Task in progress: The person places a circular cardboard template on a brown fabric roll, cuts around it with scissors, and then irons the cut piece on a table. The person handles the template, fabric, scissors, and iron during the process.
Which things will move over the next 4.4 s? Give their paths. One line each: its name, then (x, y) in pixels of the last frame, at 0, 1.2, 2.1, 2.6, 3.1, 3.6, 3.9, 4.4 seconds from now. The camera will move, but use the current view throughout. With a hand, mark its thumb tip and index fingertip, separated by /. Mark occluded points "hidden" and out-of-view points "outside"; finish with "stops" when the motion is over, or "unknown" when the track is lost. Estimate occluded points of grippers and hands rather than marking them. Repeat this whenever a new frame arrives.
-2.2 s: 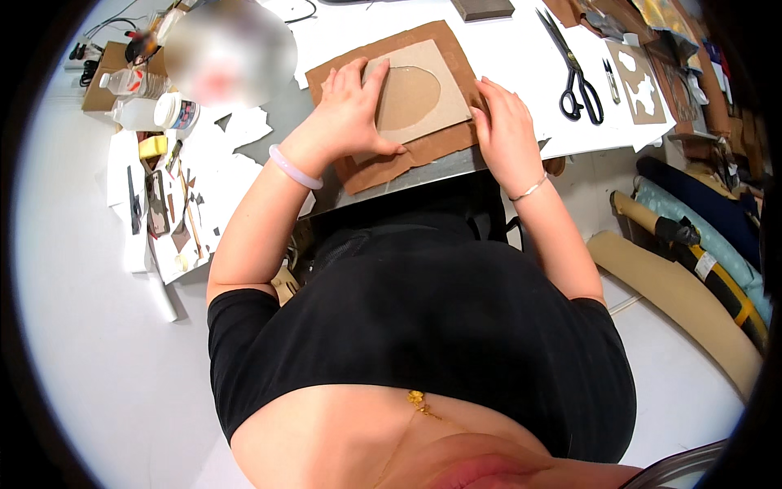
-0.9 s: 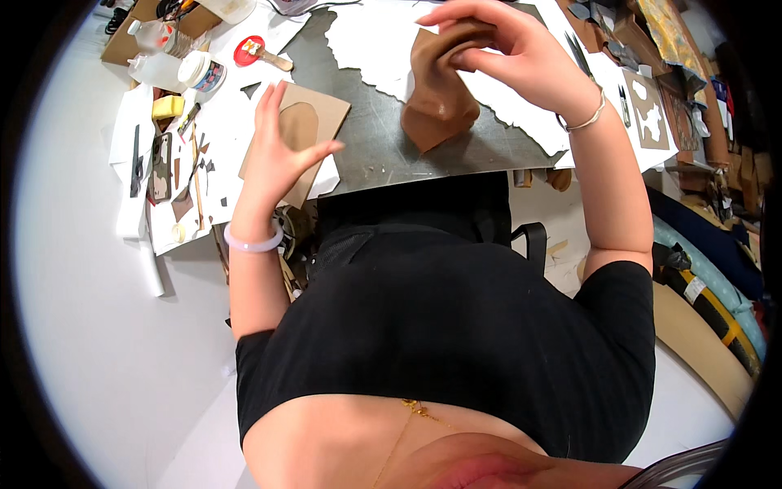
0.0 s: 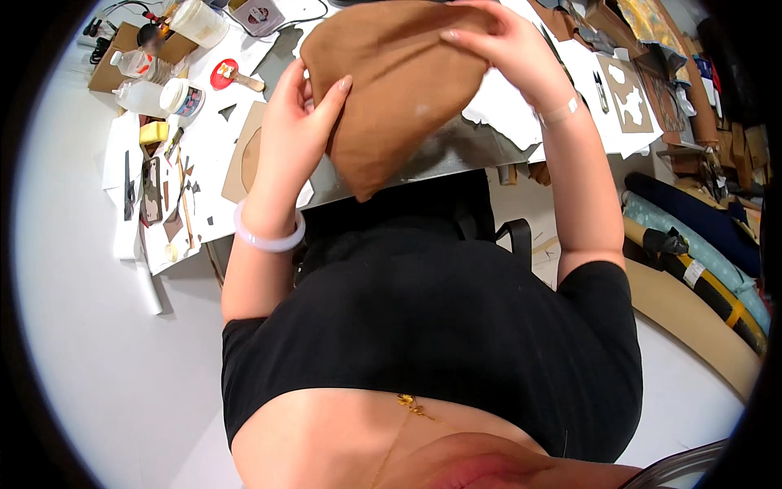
brown patterned fabric piece: (391, 83) (429, 86) (425, 95) (424, 96) (434, 100) stops
large black scissors: (556, 51) (573, 111) (536, 184) (528, 176) (527, 176) (523, 160) stops
left hand: (352, 80)/(333, 58) (472, 116)/(467, 76) (482, 126)/(490, 110) (481, 126)/(489, 108) (452, 98)/(444, 60) (453, 104)/(437, 65) stops
right hand: (449, 37)/(447, 14) (583, 142)/(574, 141) (542, 238)/(542, 231) (529, 228)/(535, 223) (529, 228)/(535, 225) (528, 211)/(536, 212) stops

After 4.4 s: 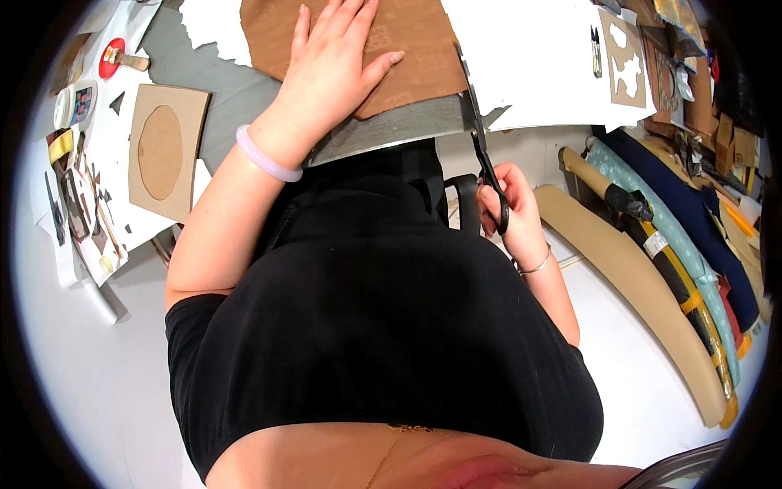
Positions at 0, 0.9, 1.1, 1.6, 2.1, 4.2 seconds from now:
brown patterned fabric piece: (354, 46) (345, 45) (343, 44) (344, 44) hidden (331, 38)
large black scissors: (477, 130) (471, 121) (471, 116) (468, 104) (470, 107) (610, 139)
left hand: (391, 54)/outside (397, 64)/(381, 8) (397, 69)/(379, 10) (401, 80)/(380, 20) unknown
right hand: (479, 186)/(490, 186) (472, 175)/(485, 176) (474, 169)/(485, 173) (470, 153)/(480, 159) (469, 154)/(479, 161) (578, 163)/(584, 167)

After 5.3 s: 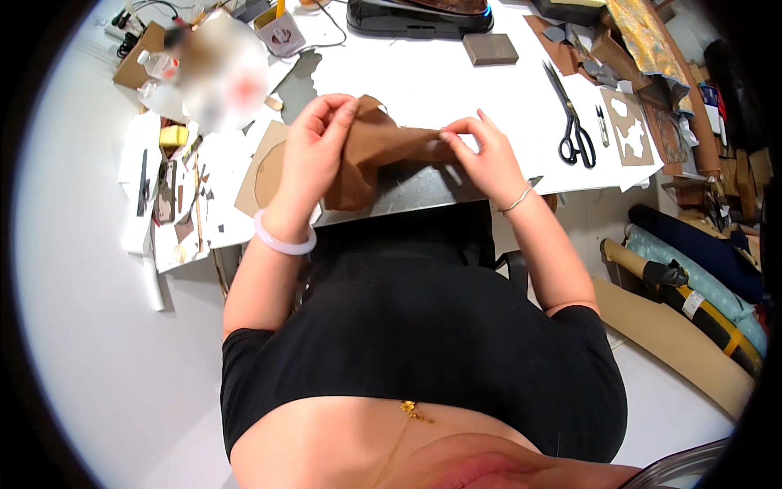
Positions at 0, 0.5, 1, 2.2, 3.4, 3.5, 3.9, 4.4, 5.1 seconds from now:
brown patterned fabric piece: (379, 147) (410, 79) (409, 111) (416, 130) stops
black and bronze cordless iron: (434, 4) (434, 4) (434, 4) outside (343, 145) (346, 136) (346, 99) (337, 96) (353, 119)
gray rectangular block: (490, 49) (490, 49) (510, 46) (524, 48) stops
left hand: (354, 105)/(360, 103) (329, 111)/(341, 100) (383, 142)/(379, 114) (341, 207)/(339, 182) (373, 226)/(376, 198) (372, 226)/(375, 199) (369, 225)/(372, 201) (362, 225)/(368, 206) (349, 216)/(358, 199)
right hand: (447, 140)/(450, 132) (495, 105)/(493, 98) (492, 53)/(532, 33) outside (409, 141)/(425, 107) (407, 129)/(428, 97) (380, 78)/(404, 51) (370, 73)/(396, 50) (410, 132)/(423, 98)

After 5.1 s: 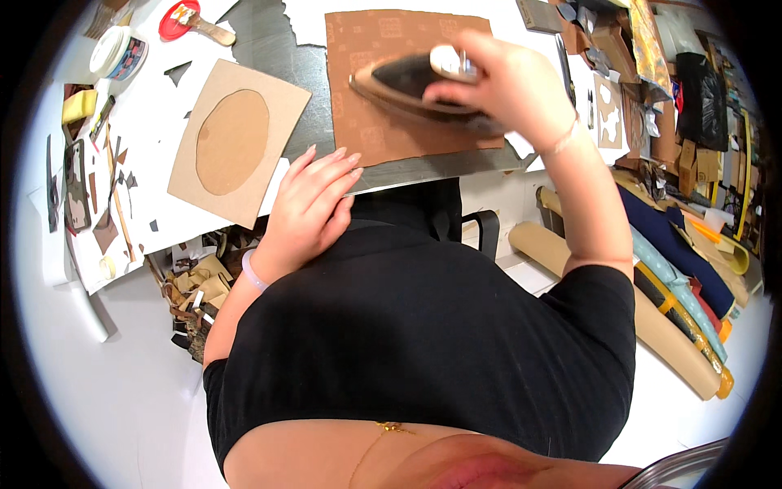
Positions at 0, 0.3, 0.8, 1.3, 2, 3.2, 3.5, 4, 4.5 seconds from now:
black and bronze cordless iron: (430, 89) (475, 39) (478, 127) (498, 52) (496, 149) outside outside outside outside
left hand: (337, 195)/(353, 175) (347, 188)/(364, 165) (331, 184)/(347, 167) (329, 179)/(345, 162) (322, 173)/(336, 152) (369, 164)/(380, 130) (371, 165)/(380, 131) (349, 162)/(348, 121) (274, 186)/(223, 158)
right hand: (435, 96)/(460, 58) outside (482, 145)/(502, 111) (485, 27)/(511, 13) (490, 167)/(521, 140) unknown

